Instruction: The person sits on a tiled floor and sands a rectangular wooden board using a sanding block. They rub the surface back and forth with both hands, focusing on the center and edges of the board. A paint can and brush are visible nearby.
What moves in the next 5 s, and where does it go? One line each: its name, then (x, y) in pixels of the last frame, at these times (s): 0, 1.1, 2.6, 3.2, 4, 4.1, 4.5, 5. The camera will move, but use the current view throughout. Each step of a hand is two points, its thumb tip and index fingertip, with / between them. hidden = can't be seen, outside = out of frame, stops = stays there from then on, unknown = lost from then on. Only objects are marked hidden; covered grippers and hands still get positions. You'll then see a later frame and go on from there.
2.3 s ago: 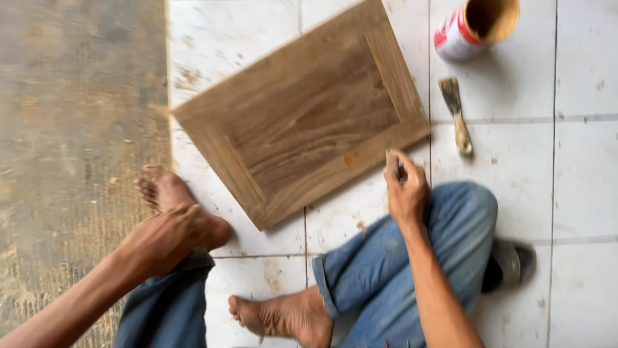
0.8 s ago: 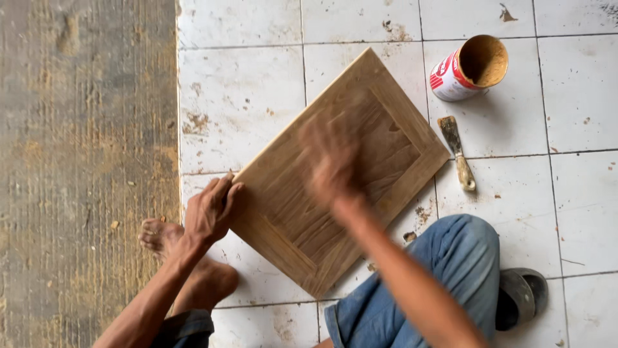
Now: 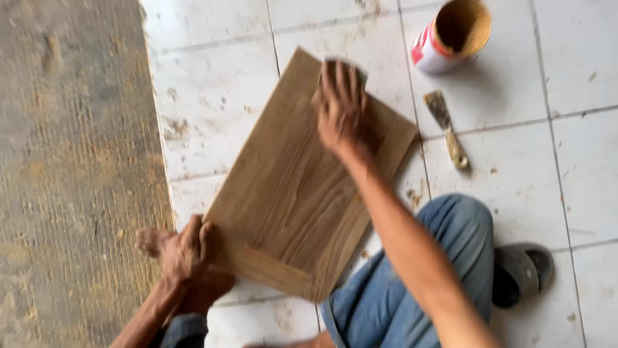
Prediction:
rectangular wooden panel: (309, 179) (296, 186) (303, 183) (307, 172) (306, 172) (307, 169) (306, 165) (310, 171)
folded sandpaper pad: (345, 75) (342, 110) (372, 104) (312, 98) (369, 115) (401, 103) (402, 86) (394, 113)
left hand: (206, 229)/(203, 234) (192, 143)/(193, 175) (194, 189)/(193, 181) (192, 197)/(218, 186) (188, 183)/(213, 185) (185, 181)/(214, 190) (189, 181)/(214, 191) (187, 178)/(209, 171)
right hand: (309, 104)/(320, 70) (309, 141)/(315, 111) (335, 121)/(348, 95) (288, 119)/(297, 90) (312, 142)/(315, 117) (358, 117)/(384, 94) (369, 105)/(387, 78) (359, 131)/(374, 106)

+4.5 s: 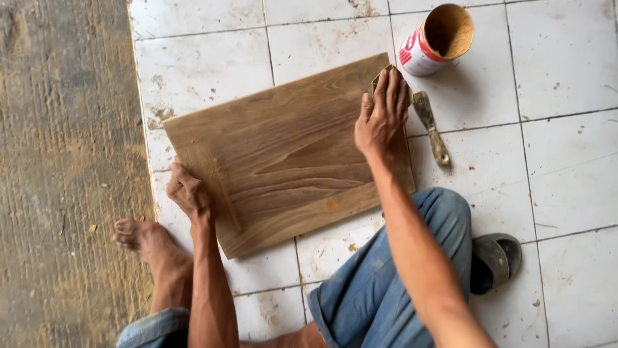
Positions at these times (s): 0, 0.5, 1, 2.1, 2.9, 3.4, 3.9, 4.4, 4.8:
rectangular wooden panel: (295, 159) (301, 165) (309, 162) (304, 151) (309, 148) (311, 146) (310, 150) (276, 148) (265, 153)
folded sandpaper pad: (390, 85) (382, 111) (382, 131) (253, 173) (264, 172) (360, 155) (304, 171) (295, 180) (291, 176)
left hand: (173, 173)/(198, 184) (171, 169)/(194, 163) (209, 205)/(214, 196) (207, 201)/(217, 209) (211, 196)/(221, 199) (212, 197)/(226, 204) (214, 194)/(226, 203) (155, 147)/(166, 160) (325, 206)/(316, 178)
right hand: (358, 102)/(375, 77) (348, 128)/(363, 103) (351, 142)/(359, 120) (249, 190)/(247, 160) (258, 198)/(257, 167) (311, 175)/(329, 149) (282, 195)/(285, 167) (295, 214)/(283, 191) (350, 171)/(336, 170)

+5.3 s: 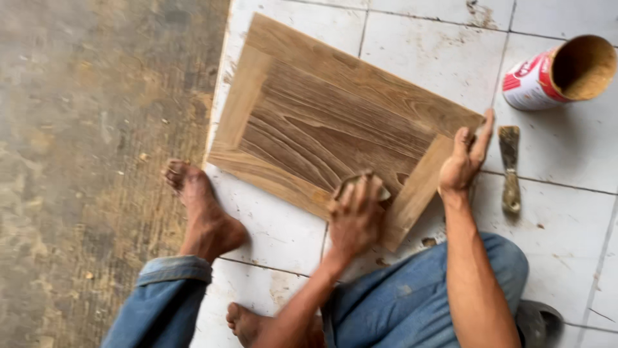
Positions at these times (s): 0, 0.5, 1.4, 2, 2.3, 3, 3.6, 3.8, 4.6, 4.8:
rectangular wooden panel: (343, 135) (348, 136) (345, 137) (352, 136) (354, 112) (349, 109) (349, 108) (348, 107) (343, 110) (345, 105)
folded sandpaper pad: (363, 189) (324, 151) (266, 113) (376, 150) (305, 103) (402, 136) (292, 57) (403, 94) (341, 74) (357, 80)
left hand: (378, 210)/(377, 183) (352, 175)/(333, 147) (295, 120)/(271, 96) (401, 178)/(380, 144) (338, 121)/(315, 93) (410, 161)/(403, 123) (331, 84)/(317, 68) (410, 118)/(403, 80) (368, 99)/(348, 90) (379, 109)/(365, 79)
right hand: (470, 133)/(495, 115) (476, 134)/(491, 118) (476, 134)/(489, 118) (489, 113)/(495, 102) (485, 65)/(489, 64) (470, 89)/(477, 84) (468, 90)/(476, 84) (470, 89)/(486, 79) (462, 112)/(455, 115) (458, 123)/(453, 125)

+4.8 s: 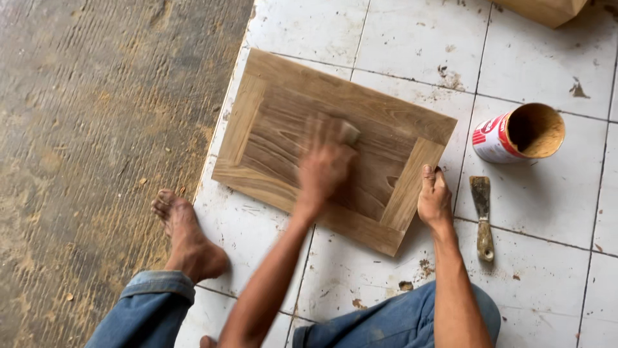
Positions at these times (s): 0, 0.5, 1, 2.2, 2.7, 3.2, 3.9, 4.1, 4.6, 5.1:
folded sandpaper pad: (338, 132) (270, 136) (255, 164) (272, 124) (262, 114) (312, 128) (389, 135) (349, 120) (405, 144) (400, 143)
left hand: (358, 158)/(345, 132) (311, 156)/(300, 144) (294, 178)/(270, 154) (313, 139)/(292, 119) (304, 125)/(278, 104) (348, 146)/(320, 119) (408, 159)/(391, 127) (383, 141)/(360, 114) (422, 161)/(411, 130) (422, 172)/(420, 142)
right hand: (430, 175)/(429, 176) (429, 173)/(429, 176) (430, 172)/(430, 176) (427, 175)/(426, 191) (427, 175)/(427, 191) (427, 174)/(429, 183) (428, 173)/(428, 184) (428, 173)/(428, 181) (430, 175)/(425, 182) (431, 174)/(425, 174)

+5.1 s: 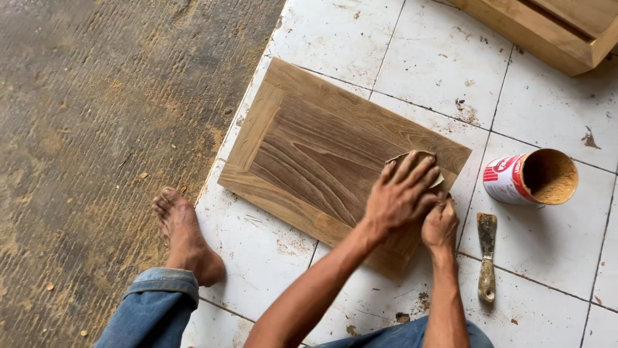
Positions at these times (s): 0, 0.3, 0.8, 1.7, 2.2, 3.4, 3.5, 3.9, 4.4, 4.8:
folded sandpaper pad: (417, 167) (349, 133) (364, 144) (364, 140) (412, 163) (289, 100) (312, 115) (274, 134) (283, 77) (265, 65)
left hand: (437, 200)/(438, 169) (384, 156)/(372, 128) (392, 163)/(381, 138) (392, 163)/(385, 135) (426, 185)/(423, 160) (328, 113)/(315, 87) (350, 140)/(333, 112) (310, 156)/(296, 134) (316, 98)/(297, 72) (301, 71)/(281, 44)

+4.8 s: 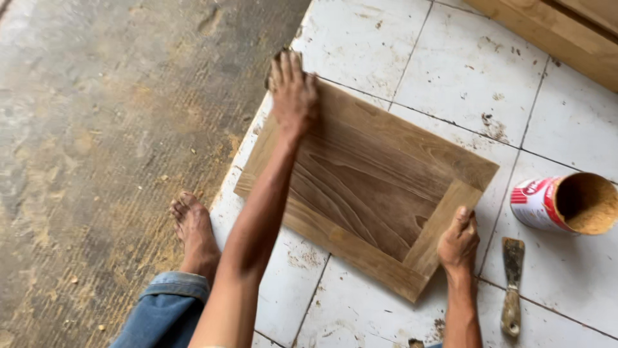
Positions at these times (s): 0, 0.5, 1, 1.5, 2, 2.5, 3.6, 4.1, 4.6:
rectangular wooden panel: (363, 185) (361, 182) (359, 176) (355, 175) (358, 179) stops
folded sandpaper pad: (284, 68) (346, 89) (414, 123) (447, 137) (417, 126) (330, 77) (331, 77) (308, 69) (289, 62)
left hand: (319, 75)/(301, 47) (378, 120)/(358, 85) (438, 159)/(421, 122) (464, 175)/(457, 152) (436, 166)/(436, 145) (367, 105)/(347, 71) (356, 101)/(346, 71) (352, 101)/(329, 62) (334, 80)/(305, 54)
right hand: (466, 211)/(454, 217) (466, 211)/(457, 213) (460, 211)/(461, 205) (457, 212)/(461, 207) (461, 211)/(458, 207) (466, 212)/(462, 207) (462, 214)/(452, 212) (462, 212)/(457, 209) (465, 209)/(456, 206)

